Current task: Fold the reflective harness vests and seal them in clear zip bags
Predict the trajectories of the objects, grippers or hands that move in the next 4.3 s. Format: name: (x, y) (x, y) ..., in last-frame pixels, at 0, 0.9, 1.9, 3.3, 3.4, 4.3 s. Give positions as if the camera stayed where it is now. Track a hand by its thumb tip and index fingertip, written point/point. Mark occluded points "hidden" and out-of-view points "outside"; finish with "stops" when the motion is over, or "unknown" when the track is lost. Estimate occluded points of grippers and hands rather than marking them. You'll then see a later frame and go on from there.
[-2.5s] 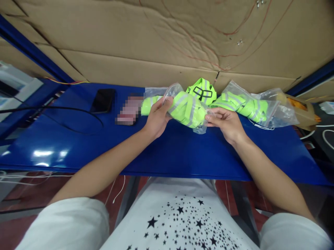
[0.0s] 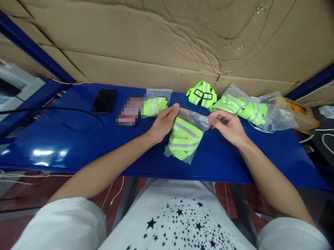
clear zip bag with folded reflective vest: (186, 136) (189, 138) (190, 143) (188, 155) (188, 154) (189, 121)
left hand: (181, 102)/(190, 116) (192, 117)/(194, 119) (196, 123)/(199, 122) (197, 131)/(195, 132) (197, 129)/(197, 131) (196, 143)/(197, 136)
right hand: (207, 119)/(208, 121) (208, 124)/(210, 123) (203, 127)/(205, 128) (195, 133)/(197, 135) (196, 132)/(199, 133) (193, 104)/(195, 85)

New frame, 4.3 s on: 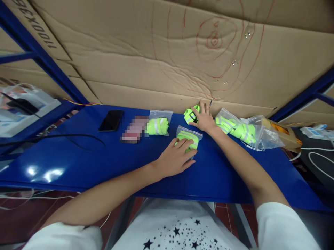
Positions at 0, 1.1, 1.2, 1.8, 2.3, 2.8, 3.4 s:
clear zip bag with folded reflective vest: (187, 139) (180, 122) stops
neon reflective harness vest with black buckle: (193, 115) (193, 146) (189, 142) (193, 142) (203, 160) (195, 148) (187, 151)
left hand: (194, 160)/(195, 153) (193, 148)/(195, 136) (189, 140)/(190, 132) (184, 148)/(181, 133) (188, 156)/(197, 149) (183, 134)/(180, 140) (176, 127)/(177, 125)
right hand: (191, 123)/(192, 108) (200, 140)/(206, 127) (204, 138)/(211, 124) (205, 152)/(203, 146) (213, 159)/(204, 151) (216, 125)/(209, 127) (193, 161)/(190, 152)

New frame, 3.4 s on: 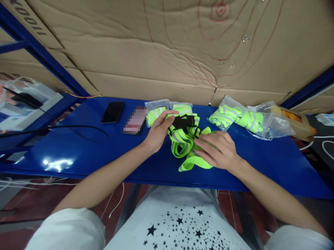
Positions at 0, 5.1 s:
neon reflective harness vest with black buckle: (189, 141) (203, 139)
left hand: (176, 116)/(178, 115) (196, 144)/(194, 124)
right hand: (196, 151)/(192, 142) (255, 144)/(254, 125)

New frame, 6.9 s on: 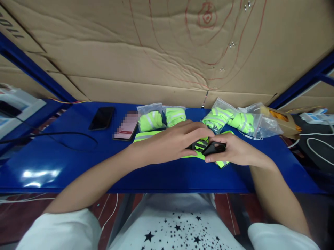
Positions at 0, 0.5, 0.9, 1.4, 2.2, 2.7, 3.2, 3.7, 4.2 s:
neon reflective harness vest with black buckle: (200, 146) (199, 147) (194, 125) (190, 118) (206, 119) (206, 113) (200, 116) (196, 109) (195, 110)
left hand: (199, 153)/(212, 140) (195, 153)/(214, 136) (202, 115)/(203, 65) (194, 83)/(191, 48) (188, 124)/(200, 116) (218, 116)/(216, 107) (228, 111)/(225, 93) (209, 103)/(201, 94) (212, 100)/(205, 85)
right hand: (204, 161)/(207, 154) (194, 156)/(192, 149) (229, 93)/(201, 99) (228, 112)/(208, 114) (265, 74)/(226, 105) (256, 52)/(211, 92) (225, 72)/(208, 84) (221, 84)/(210, 80) (215, 81)/(204, 88)

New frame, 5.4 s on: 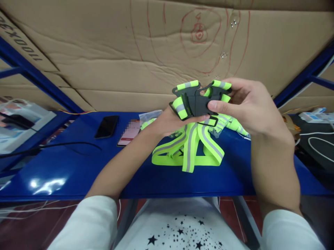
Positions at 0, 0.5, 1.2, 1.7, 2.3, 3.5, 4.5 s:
neon reflective harness vest with black buckle: (194, 124) (202, 115) (206, 89) (197, 110) (188, 121) (193, 116) (186, 118)
left hand: (214, 121)/(212, 104) (213, 119)/(218, 108) (203, 120)/(203, 106) (221, 115)/(219, 105) (202, 97)/(204, 98) (209, 100)/(213, 100) (193, 93)/(203, 96)
right hand: (207, 107)/(206, 95) (220, 88)/(226, 76) (234, 77)/(259, 50) (224, 94)/(225, 70) (209, 129)/(194, 108) (206, 122)/(190, 99) (203, 113)/(184, 105)

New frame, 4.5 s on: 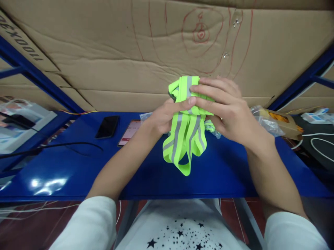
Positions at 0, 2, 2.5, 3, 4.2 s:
neon reflective harness vest with black buckle: (188, 119) (201, 116) (201, 116) (187, 121) (189, 143)
right hand: (205, 114)/(187, 106) (209, 117)/(192, 105) (200, 119)/(201, 98) (196, 121)/(188, 114) (190, 148)/(186, 138)

